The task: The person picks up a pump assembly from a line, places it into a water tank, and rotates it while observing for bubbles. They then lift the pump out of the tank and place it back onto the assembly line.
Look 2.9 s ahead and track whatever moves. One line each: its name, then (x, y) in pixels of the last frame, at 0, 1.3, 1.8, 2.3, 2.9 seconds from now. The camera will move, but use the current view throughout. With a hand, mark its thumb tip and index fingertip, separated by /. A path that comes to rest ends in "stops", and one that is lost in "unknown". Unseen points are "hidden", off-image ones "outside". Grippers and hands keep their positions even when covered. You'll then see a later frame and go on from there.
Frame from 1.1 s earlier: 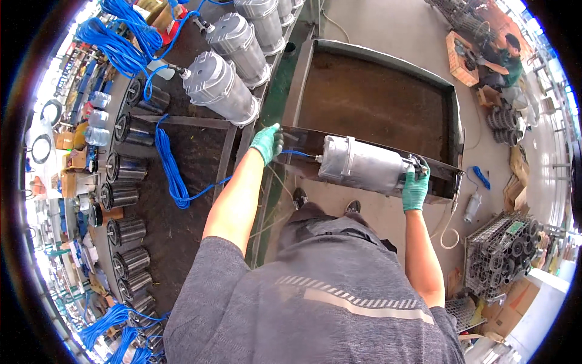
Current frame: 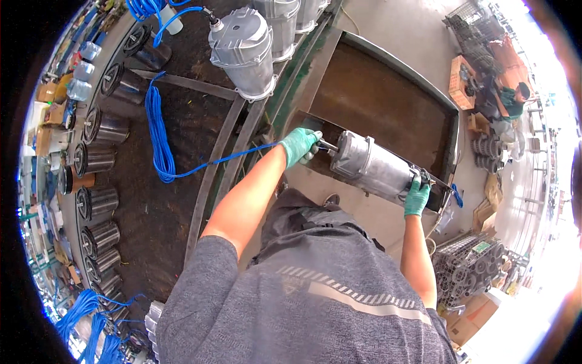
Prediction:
left hand: (321, 134)/(319, 143) (319, 151)/(318, 141) (322, 149)/(326, 138) (316, 152)/(316, 142) (312, 155)/(306, 144)

